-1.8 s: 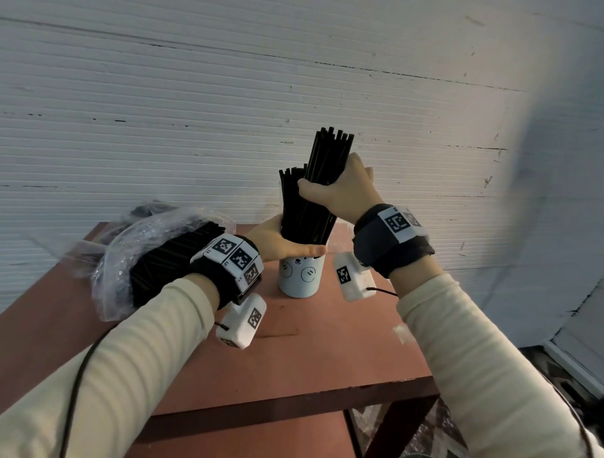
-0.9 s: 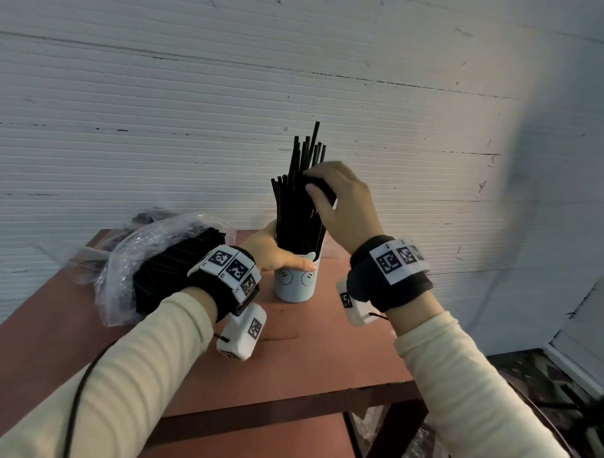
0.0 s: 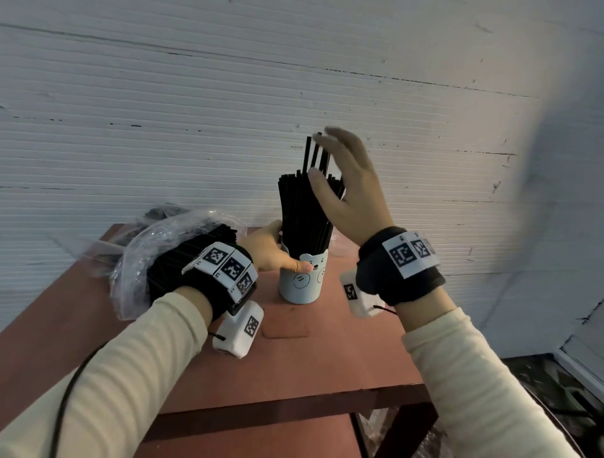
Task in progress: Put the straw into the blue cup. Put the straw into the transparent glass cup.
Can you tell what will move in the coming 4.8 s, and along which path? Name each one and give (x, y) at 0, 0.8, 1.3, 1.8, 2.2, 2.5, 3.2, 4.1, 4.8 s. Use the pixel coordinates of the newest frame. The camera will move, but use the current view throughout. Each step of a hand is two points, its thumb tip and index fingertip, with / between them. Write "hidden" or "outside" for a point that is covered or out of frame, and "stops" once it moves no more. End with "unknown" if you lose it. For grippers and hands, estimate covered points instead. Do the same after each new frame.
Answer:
light blue bear cup: (302, 279) (300, 280) (300, 281) (303, 282) (300, 285) (295, 285) (246, 248) (248, 241) (248, 241)
transparent glass cup: hidden hidden hidden hidden hidden hidden (306, 209) (304, 215) (304, 228)
bundle of black straws: (316, 210) (307, 217) (311, 218) (310, 221) (313, 216) (313, 216) (270, 194) (263, 190) (263, 190)
left hand: (311, 270)/(296, 228) (310, 270)/(295, 231) (316, 270)/(299, 231) (310, 268)/(295, 228) (303, 261)/(283, 214) (210, 192)/(209, 170) (185, 230)/(197, 210) (196, 224)/(200, 205) (184, 234)/(192, 216)
right hand: (315, 165)/(315, 138) (300, 178)/(292, 163) (317, 191)/(315, 171) (291, 191)/(292, 170) (319, 214)/(352, 167) (301, 251)/(312, 221) (253, 226)/(274, 213) (290, 211)/(328, 210) (302, 218)/(332, 211)

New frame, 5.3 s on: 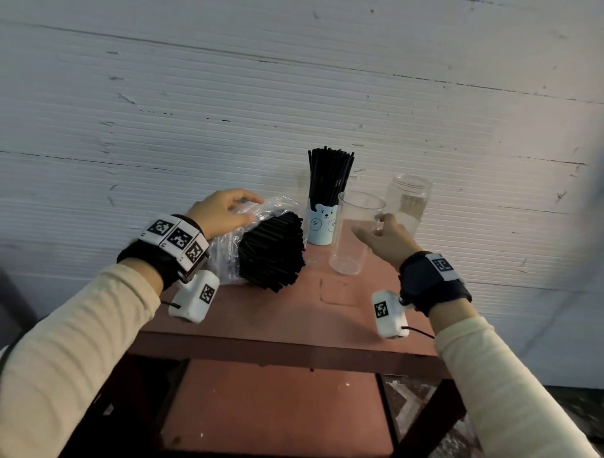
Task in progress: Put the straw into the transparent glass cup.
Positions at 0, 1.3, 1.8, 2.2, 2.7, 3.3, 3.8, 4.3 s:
transparent glass cup: (355, 233) (348, 219) (348, 219) (348, 219) (348, 219) (348, 219) (357, 227) (363, 232)
bundle of black straws: hidden (243, 227) (250, 219) (280, 218) (346, 200) (344, 237) (373, 237) (410, 150)
left hand: (265, 218)/(269, 202) (232, 205)/(240, 188) (237, 209)/(240, 192) (290, 239)/(299, 201) (359, 216)/(350, 215) (362, 251)/(351, 258) (383, 271)/(374, 270) (379, 224)/(348, 181)
right hand: (354, 225)/(377, 217) (252, 236)/(238, 229) (262, 228)/(250, 222) (300, 231)/(288, 224) (344, 153)/(351, 124) (320, 199)/(320, 177) (342, 230)/(348, 230) (387, 133)/(405, 137)

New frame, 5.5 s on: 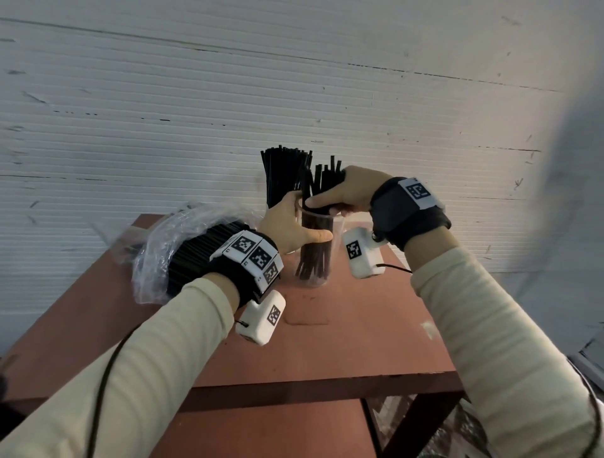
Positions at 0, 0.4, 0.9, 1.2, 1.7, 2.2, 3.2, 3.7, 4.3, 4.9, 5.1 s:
bundle of black straws: (320, 219) (307, 223) stops
bundle of black straws: hidden hidden hidden (205, 252) (204, 247) (232, 235) (283, 249) (282, 251) (296, 247) (391, 128) (373, 132)
left hand: (331, 234)/(306, 196) (322, 238)/(279, 187) (183, 213)/(188, 192) (168, 249)/(189, 220) (169, 237)/(182, 212) (186, 238)/(190, 203) (317, 260)/(304, 262) (312, 271)/(306, 279) (335, 269)/(323, 287) (350, 233)/(284, 181) (337, 235)/(315, 200)
right hand: (304, 204)/(318, 206) (300, 160)/(323, 137) (203, 240)/(210, 239) (191, 263)/(191, 246) (206, 258)/(182, 250) (242, 253)/(216, 242) (265, 209)/(255, 198) (267, 209)/(259, 200) (267, 229)/(287, 191) (365, 112)/(375, 114) (349, 115)/(359, 119)

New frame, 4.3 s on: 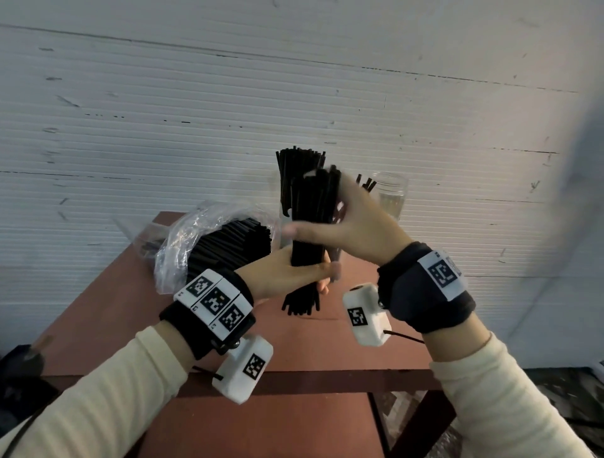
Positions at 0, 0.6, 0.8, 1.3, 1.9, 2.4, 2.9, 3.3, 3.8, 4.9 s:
transparent glass cup: (322, 235) (322, 235) (333, 242) (331, 239) (330, 240) (332, 241) (332, 243) (325, 252) stops
bundle of black straws: (310, 242) (403, 128) (386, 133) (363, 155) (335, 211) (335, 211) (334, 217) (326, 210) stops
left hand: (346, 263)/(335, 280) (361, 230)/(298, 180) (348, 233)/(327, 199) (343, 232)/(327, 197) (346, 232)/(324, 194) (345, 230)/(321, 193) (347, 231)/(322, 196) (306, 225)/(298, 194) (200, 229)/(206, 209) (197, 235)/(206, 216)
right hand: (283, 222)/(302, 188) (378, 113)/(388, 115) (362, 116)/(372, 121) (340, 138)/(353, 144) (332, 145)/(343, 130) (321, 145)/(314, 129) (330, 172)/(322, 171) (313, 164)/(311, 148) (219, 245)/(222, 244) (230, 256)/(207, 251)

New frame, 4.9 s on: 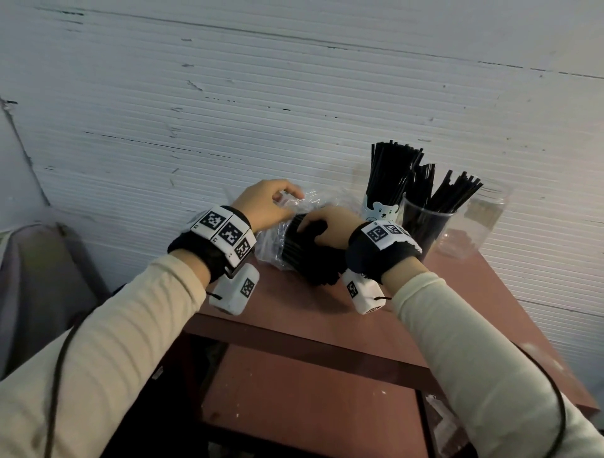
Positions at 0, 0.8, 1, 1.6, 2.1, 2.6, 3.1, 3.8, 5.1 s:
bundle of black straws: (311, 229) (377, 230) (392, 202) (406, 238) (403, 237) (420, 227) (502, 155) (475, 155) (436, 207)
left hand: (294, 213)/(304, 197) (364, 234)/(369, 227) (398, 211)/(393, 210) (429, 249)/(419, 245) (417, 259)/(417, 258) (449, 241)/(431, 257) (466, 222)/(412, 172) (441, 227)/(421, 193) (442, 225)/(419, 192)
right hand: (317, 238)/(297, 230) (385, 242)/(362, 227) (417, 176)/(409, 159) (404, 179)/(391, 183) (399, 190)/(391, 190) (407, 207)/(422, 166) (469, 139)/(484, 151) (458, 138)/(475, 139) (433, 165)/(423, 148)

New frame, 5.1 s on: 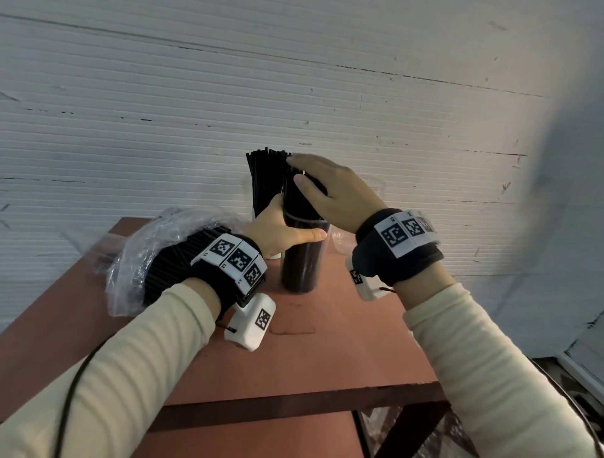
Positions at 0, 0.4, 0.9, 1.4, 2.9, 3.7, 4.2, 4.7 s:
bundle of black straws: hidden hidden hidden (174, 272) (225, 252) (263, 190) (274, 247) (264, 246)
left hand: (323, 232)/(300, 199) (276, 217)/(270, 185) (162, 242)/(179, 221) (140, 238)/(169, 214) (223, 281)/(237, 227) (289, 196)/(273, 212) (303, 236)/(304, 232) (288, 242)/(289, 218)
right hand: (299, 173)/(289, 155) (273, 165)/(271, 150) (174, 275)/(182, 252) (177, 283)/(157, 270) (237, 272)/(211, 264) (290, 125)/(283, 91) (246, 171)/(242, 175) (241, 200)/(239, 178)

